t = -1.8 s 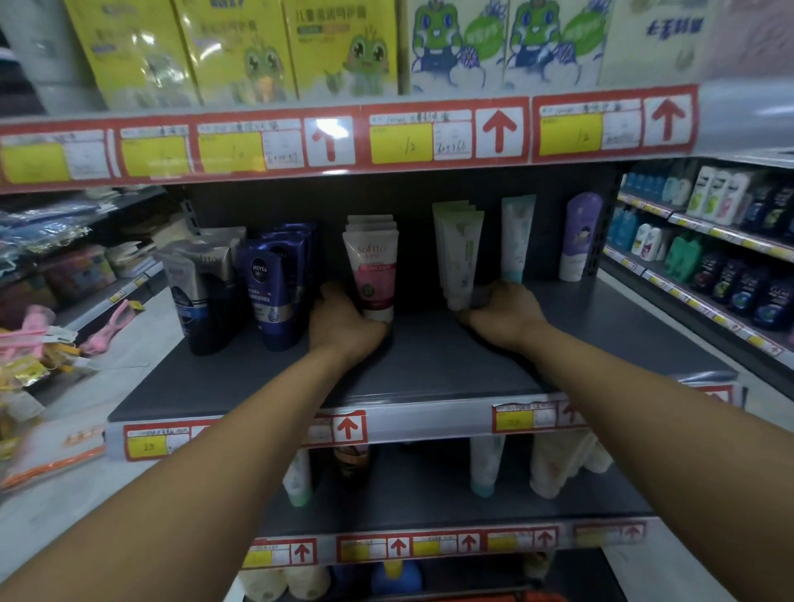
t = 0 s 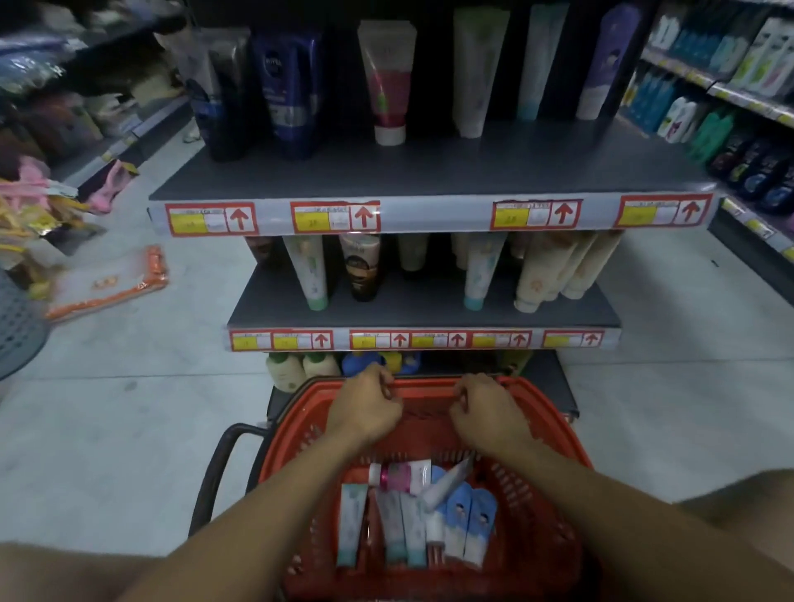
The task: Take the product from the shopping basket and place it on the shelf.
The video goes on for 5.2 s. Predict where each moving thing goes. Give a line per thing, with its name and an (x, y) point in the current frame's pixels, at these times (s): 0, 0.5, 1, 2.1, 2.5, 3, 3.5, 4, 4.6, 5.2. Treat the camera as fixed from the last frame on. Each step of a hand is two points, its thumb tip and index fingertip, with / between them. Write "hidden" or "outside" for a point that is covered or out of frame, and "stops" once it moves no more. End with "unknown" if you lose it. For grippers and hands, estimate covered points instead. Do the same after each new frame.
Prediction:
pink and white Softto tube: (401, 475) (401, 475) (401, 475) (390, 490) (394, 466) (410, 430) (405, 363) (420, 259) (417, 109) (394, 99)
white tube with light green top: (447, 484) (447, 484) (447, 484) (456, 471) (456, 468) (465, 439) (464, 363) (492, 275) (518, 111) (501, 96)
left hand: (395, 401)/(393, 390) (391, 454)/(392, 447) (395, 484)/(398, 459) (396, 521)/(369, 503) (408, 499)/(380, 478) (432, 470)/(398, 442) (431, 400)/(392, 373) (452, 302)/(404, 266) (446, 163)/(398, 117) (416, 153)/(383, 129)
right hand: (455, 405)/(455, 402) (459, 474)/(458, 466) (431, 499)/(444, 483) (453, 487)/(454, 487) (441, 502)/(452, 493) (448, 467)/(465, 451) (451, 401)/(480, 369) (459, 311)/(491, 283) (481, 168)/(517, 126) (468, 153)/(502, 122)

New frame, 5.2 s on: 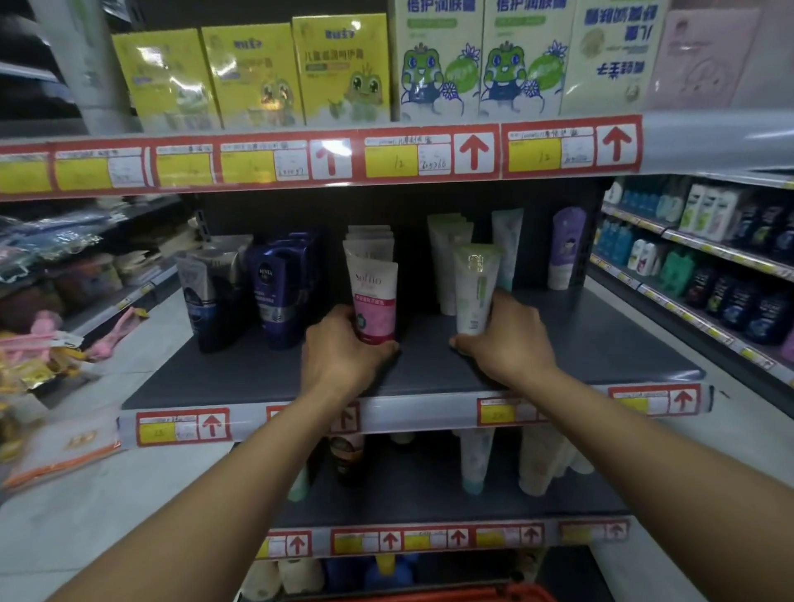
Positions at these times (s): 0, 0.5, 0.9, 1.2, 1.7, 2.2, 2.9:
white tube with light green top: (474, 290) (460, 277) (454, 277) stops
left hand: (397, 343)/(365, 319) (398, 330)/(369, 314) (391, 325)/(362, 312) (389, 326)/(361, 311) (391, 327)/(361, 313) (381, 347)/(353, 325) (375, 490)/(366, 451)
right hand: (449, 340)/(478, 309) (434, 325)/(463, 308) (443, 319)/(459, 314) (443, 317)/(460, 312) (436, 321)/(461, 310) (445, 335)/(459, 327) (486, 465)/(488, 445)

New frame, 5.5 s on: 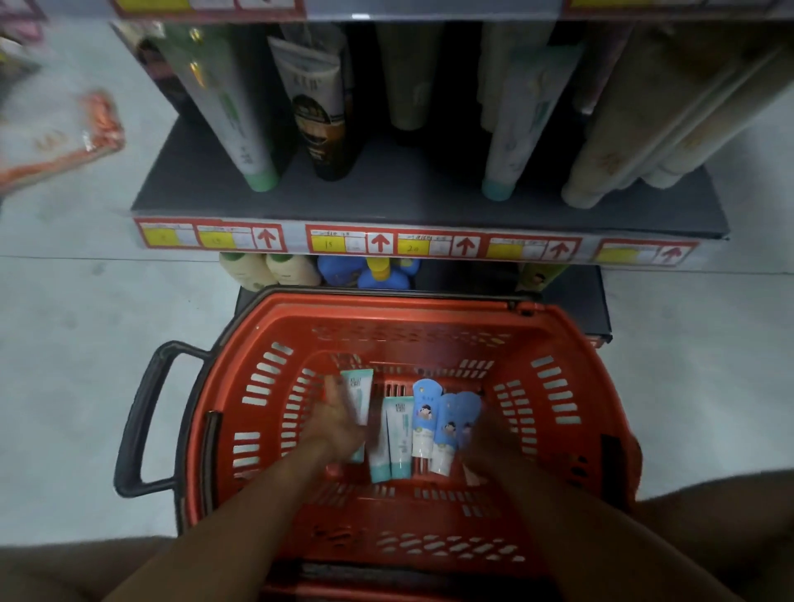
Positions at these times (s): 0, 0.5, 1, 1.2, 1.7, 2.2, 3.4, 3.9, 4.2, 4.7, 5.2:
white tube with teal cap: (356, 407) (384, 381) (488, 314) (675, 200) hidden outside outside outside outside outside outside
blue cartoon tube: (469, 428) (484, 394) (621, 325) outside hidden outside outside outside outside outside outside
left hand: (371, 428)/(342, 384) (401, 402)/(372, 368) (507, 346)/(455, 293) (647, 269)/(585, 179) unknown
right hand: (466, 426)/(481, 393) (477, 418)/(490, 392) (587, 361)/(609, 314) (705, 281)/(765, 219) unknown

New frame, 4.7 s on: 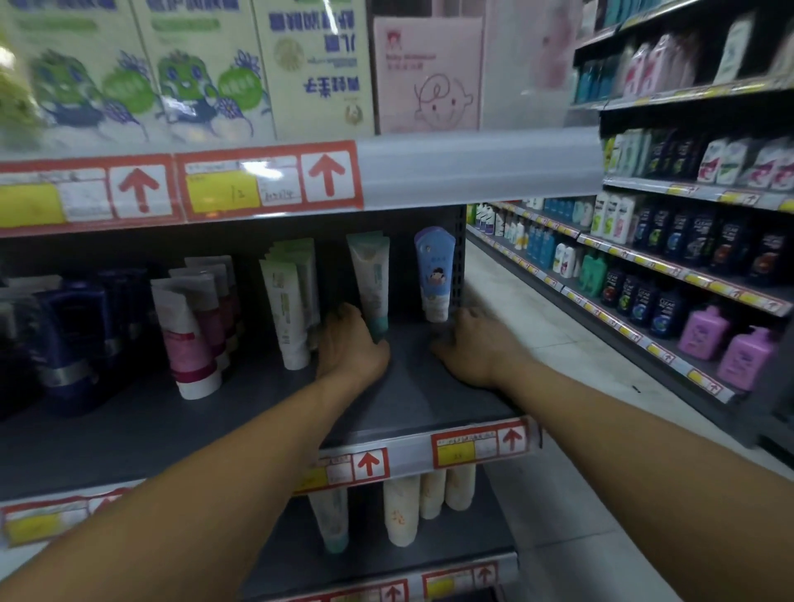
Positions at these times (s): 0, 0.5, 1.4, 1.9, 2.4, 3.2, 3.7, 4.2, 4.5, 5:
white tube with teal cap: outside outside outside outside outside outside outside outside outside (332, 479)
blue cartoon tube: outside outside outside outside outside outside outside outside outside (459, 421)
left hand: (382, 337)/(352, 316) (350, 393)/(340, 358) outside outside outside outside outside outside outside (386, 502)/(327, 458)
right hand: (431, 340)/(451, 316) (430, 383)/(426, 362) outside outside outside outside outside outside outside (429, 491)/(479, 441)

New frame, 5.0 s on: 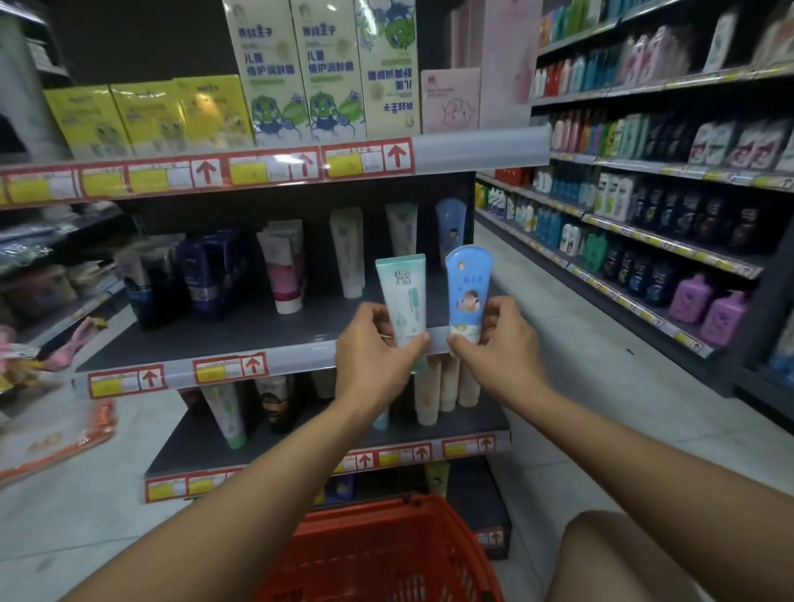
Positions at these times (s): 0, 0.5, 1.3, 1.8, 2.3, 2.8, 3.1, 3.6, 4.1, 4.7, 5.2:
white tube with teal cap: (404, 307) (410, 269) (412, 248) stops
blue cartoon tube: (468, 295) (482, 261) (460, 243) (458, 238) stops
left hand: (428, 332)/(395, 313) (424, 289)/(397, 273) (424, 270)/(400, 265) (422, 271)/(399, 268) (417, 269)/(397, 265) (420, 276)/(393, 267) (426, 287)/(397, 264) (390, 290)/(390, 275) (325, 363)/(336, 337) (298, 472)/(304, 472) outside
right hand: (450, 338)/(479, 310) (465, 292)/(492, 269) (452, 276)/(468, 263) (451, 270)/(476, 260) (454, 271)/(470, 264) (451, 270)/(472, 265) (454, 268)/(471, 270) (460, 274)/(459, 264) (404, 349)/(388, 330) (364, 478)/(359, 485) (369, 583)/(373, 592)

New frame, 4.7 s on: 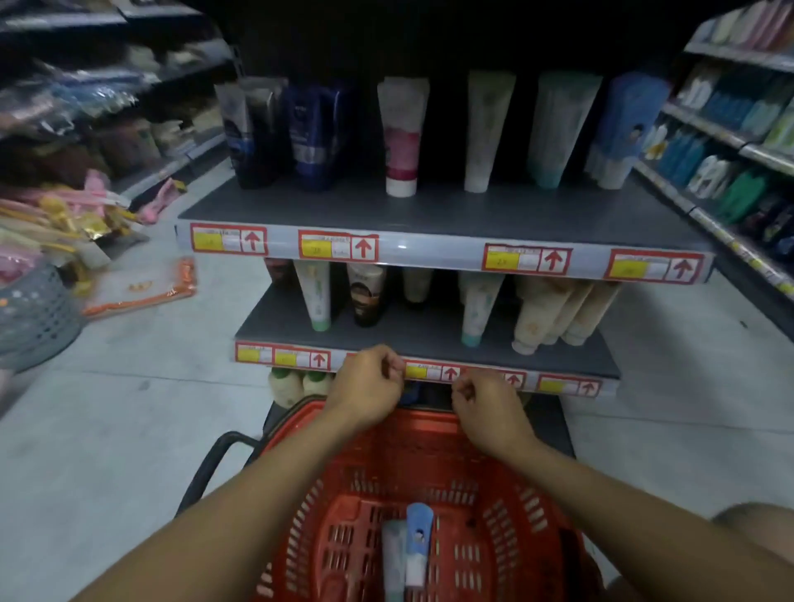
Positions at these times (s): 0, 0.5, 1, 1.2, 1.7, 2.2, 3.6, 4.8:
white tube with teal cap: (395, 559) (395, 559) (391, 543) (392, 548) (388, 540) (392, 505) (564, 281) (589, 145)
blue cartoon tube: (418, 542) (418, 542) (415, 527) (416, 530) (424, 535) (428, 498) (641, 265) (658, 151)
left hand: (392, 372)/(400, 373) (379, 495)/(388, 497) (402, 564)/(380, 546) (402, 582)/(377, 548) (402, 569)/(379, 546) (409, 539)/(385, 514) (572, 323)/(533, 281) (588, 189)/(559, 151)
right hand: (458, 393)/(454, 399) (434, 484)/(436, 491) (409, 538)/(433, 511) (402, 552)/(424, 528) (411, 554)/(435, 552) (419, 526)/(432, 520) (608, 314)/(639, 296) (620, 198)/(647, 182)

